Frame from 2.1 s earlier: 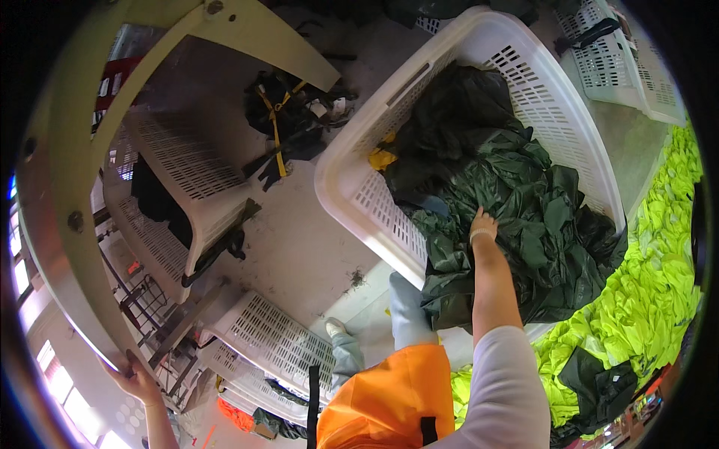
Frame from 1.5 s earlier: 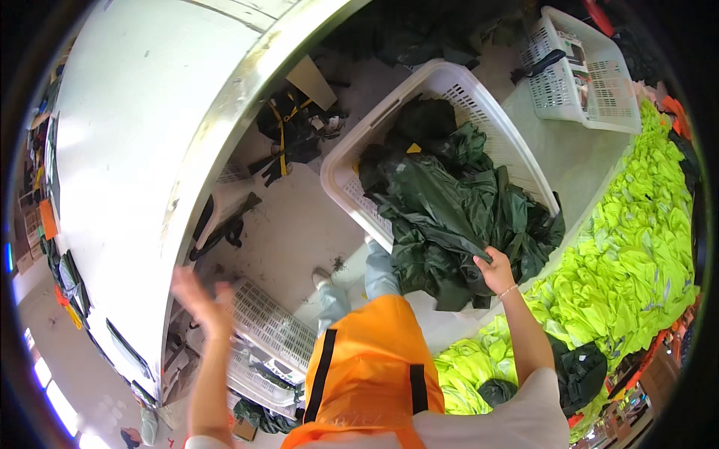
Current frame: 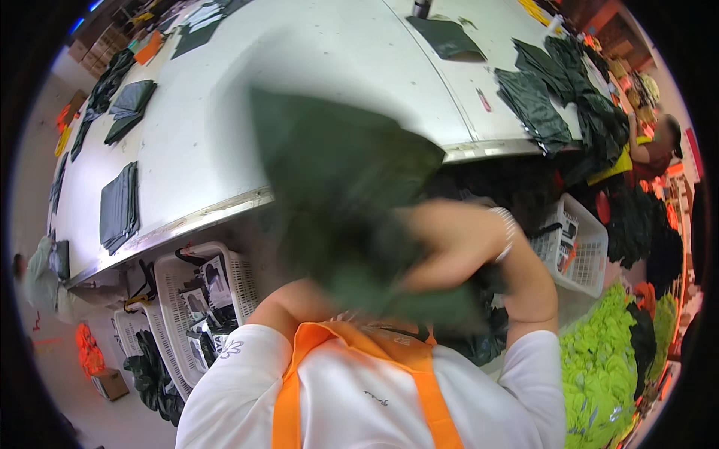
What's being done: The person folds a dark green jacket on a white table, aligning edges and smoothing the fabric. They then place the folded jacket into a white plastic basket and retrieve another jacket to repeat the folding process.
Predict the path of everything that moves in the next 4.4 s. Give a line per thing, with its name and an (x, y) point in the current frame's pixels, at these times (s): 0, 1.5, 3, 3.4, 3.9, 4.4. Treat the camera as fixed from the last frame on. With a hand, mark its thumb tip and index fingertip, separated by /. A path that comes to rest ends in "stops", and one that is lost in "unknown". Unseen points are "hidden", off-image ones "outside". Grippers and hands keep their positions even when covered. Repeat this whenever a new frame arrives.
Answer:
dark green jacket: (348, 196) (446, 263) (292, 127) (268, 114) (276, 132) (270, 123)
left hand: (461, 292)/(468, 281) (333, 237)/(335, 187) (234, 105)/(221, 104) (245, 142)/(249, 149) (278, 118)/(279, 119) (264, 89)/(273, 90)
right hand: (424, 276)/(389, 230) (631, 278)/(646, 245) (360, 73)/(373, 75) (345, 87)/(355, 99) (353, 99)/(358, 103) (292, 133)/(297, 138)

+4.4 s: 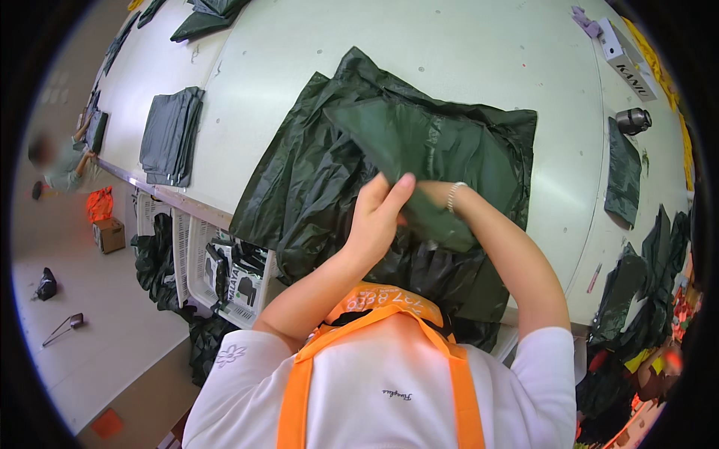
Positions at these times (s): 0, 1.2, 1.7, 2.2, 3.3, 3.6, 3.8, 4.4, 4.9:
dark green jacket: (388, 185) (412, 182) (401, 176) (413, 184) (408, 182) (401, 174) (396, 172) stops
pink thread snips: (593, 280) (593, 280) (593, 280) (593, 280) (556, 160) (451, 124) (438, 126) (444, 124) (444, 135)
left hand: (410, 184)/(421, 183) (408, 170)/(409, 160) (416, 221)/(421, 210) (339, 124)/(326, 116) (413, 146)/(410, 141) (413, 151)/(412, 148) (414, 153)/(408, 147) (424, 164)/(415, 155) (429, 162)/(416, 162)
right hand: (407, 199)/(409, 202) (498, 176)/(499, 177) (538, 150)/(539, 153) (396, 241)/(400, 206) (541, 165)/(541, 160) (434, 145)/(436, 142) (424, 148)/(428, 149) (451, 152)/(451, 148) (448, 166)/(450, 156)

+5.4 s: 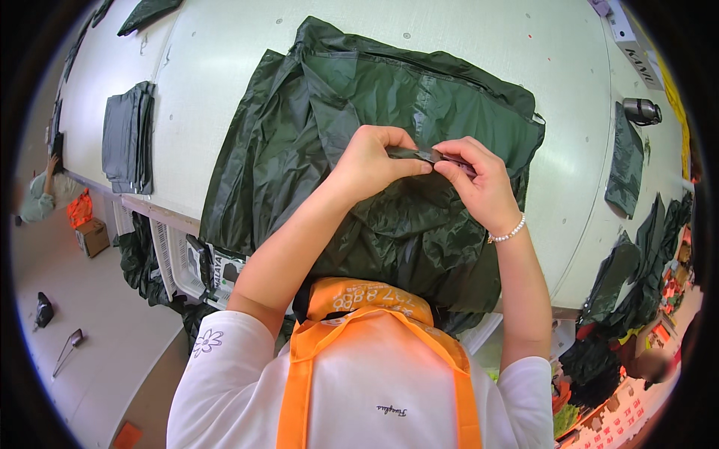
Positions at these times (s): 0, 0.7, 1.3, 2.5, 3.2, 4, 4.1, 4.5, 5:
dark green jacket: (376, 168) (375, 170) (398, 167) (384, 169) (383, 174) (382, 172) (383, 172) (384, 169) (381, 166)
pink thread snips: (454, 163) (462, 150) (502, 159) (567, 225) stops
left hand: (420, 169)/(411, 164) (421, 167)/(406, 160) (327, 116)/(312, 104) (415, 155)/(433, 134) (403, 178)/(407, 155) (392, 157)/(398, 144) (394, 152)/(398, 139) (401, 155)/(411, 137) (402, 154)/(411, 139)
right hand: (439, 166)/(439, 151) (446, 155)/(453, 137) (494, 157)/(505, 158) (419, 188)/(419, 160) (417, 153)/(430, 160) (408, 159)/(414, 151) (408, 154)/(415, 147) (437, 120)/(446, 116) (419, 109)/(410, 99)

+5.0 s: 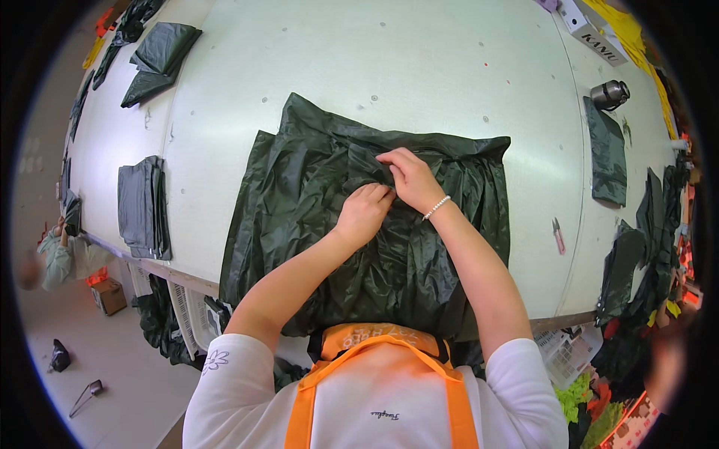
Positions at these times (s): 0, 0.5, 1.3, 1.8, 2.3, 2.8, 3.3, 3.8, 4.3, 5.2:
dark green jacket: (371, 222) (373, 221) (378, 220) (378, 218) (380, 213) (381, 216) (388, 216) (401, 214) (409, 211) (412, 221)
left hand: (389, 208)/(394, 193) (390, 192)/(391, 181) (374, 123)/(370, 108) (362, 121)/(359, 117) (421, 162)/(420, 131) (442, 155)/(440, 133) (449, 152)/(445, 132) (457, 154)/(457, 131) (465, 132)/(459, 132) (336, 122)/(335, 108)
right hand: (395, 165)/(386, 158) (404, 193)/(406, 186) (408, 160)/(406, 154) (413, 142)/(422, 139) (428, 131)/(434, 129) (445, 140)/(447, 137) (453, 134)/(453, 130) (476, 141)/(477, 137) (476, 135)/(480, 135) (560, 220)/(569, 206)

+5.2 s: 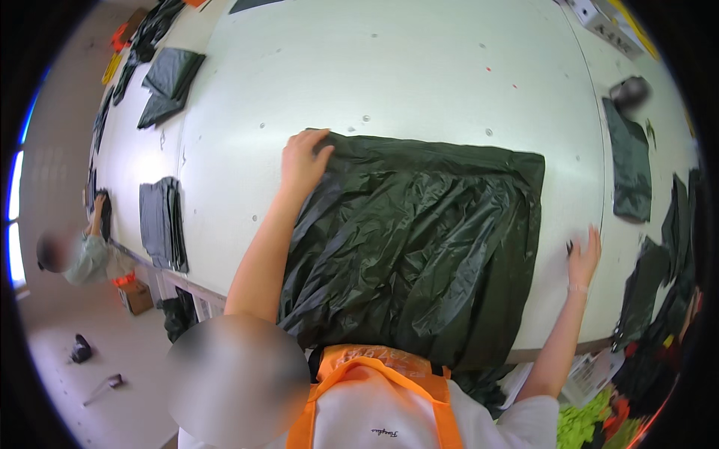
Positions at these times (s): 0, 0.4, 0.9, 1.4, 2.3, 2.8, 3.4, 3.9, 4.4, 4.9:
dark green jacket: (410, 247) (411, 244) (402, 244) (386, 240) (347, 257) (331, 267) stops
pink thread snips: (571, 251) (573, 257) (498, 159) (444, 141) (328, 117) (297, 184) (315, 181) (325, 190) (317, 188) (319, 188)
left hand: (329, 148)/(327, 133) (356, 148)/(357, 143) (353, 134)/(352, 134) (354, 136)/(355, 133) (304, 175)/(307, 166) (300, 185)/(306, 179) (298, 187)/(303, 174) (297, 192)/(290, 168) (298, 196)/(288, 168) (309, 203)/(308, 192)
right hand: (578, 241)/(588, 225) (576, 261)/(586, 247) (499, 162)/(502, 152) (376, 143)/(377, 140) (324, 129)/(334, 121) (313, 185)/(318, 169) (316, 176)/(323, 167) (321, 183)/(329, 183) (312, 187)/(319, 186) (318, 188)/(325, 189)

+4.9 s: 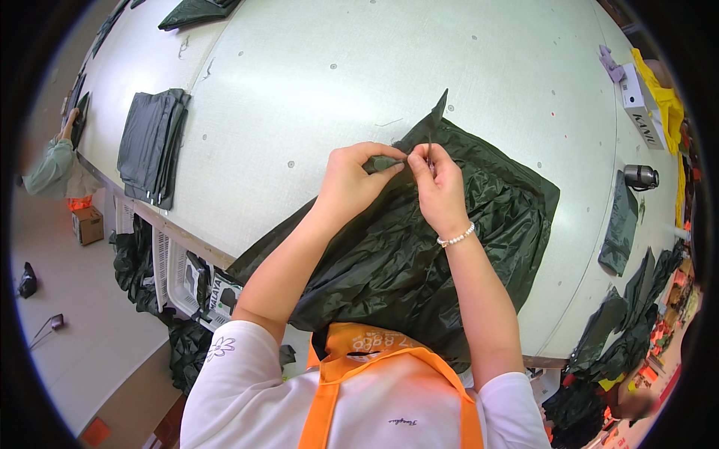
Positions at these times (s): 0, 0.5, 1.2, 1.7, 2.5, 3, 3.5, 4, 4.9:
dark green jacket: (407, 241) (407, 239) (403, 242) (417, 230) (473, 252) (479, 253) (499, 256) (493, 250) (500, 257)
pink thread snips: (430, 159) (417, 165) (426, 169) (456, 176) (571, 263) (552, 247) (556, 231) (548, 225) (544, 242)
left hand: (397, 168)/(397, 157) (393, 166)/(390, 159) (392, 174)/(388, 166) (360, 142)/(350, 123) (502, 234)/(505, 197) (538, 218)/(542, 215) (560, 206)/(563, 205) (558, 210)/(560, 207) (554, 209)/(556, 203)
right hand: (412, 156)/(414, 160) (414, 169)/(422, 164) (417, 174)/(429, 164) (447, 180)/(462, 169) (570, 263)/(576, 261) (548, 244)/(556, 239) (550, 226)/(555, 225) (544, 225)/(549, 225) (546, 242)/(538, 239)

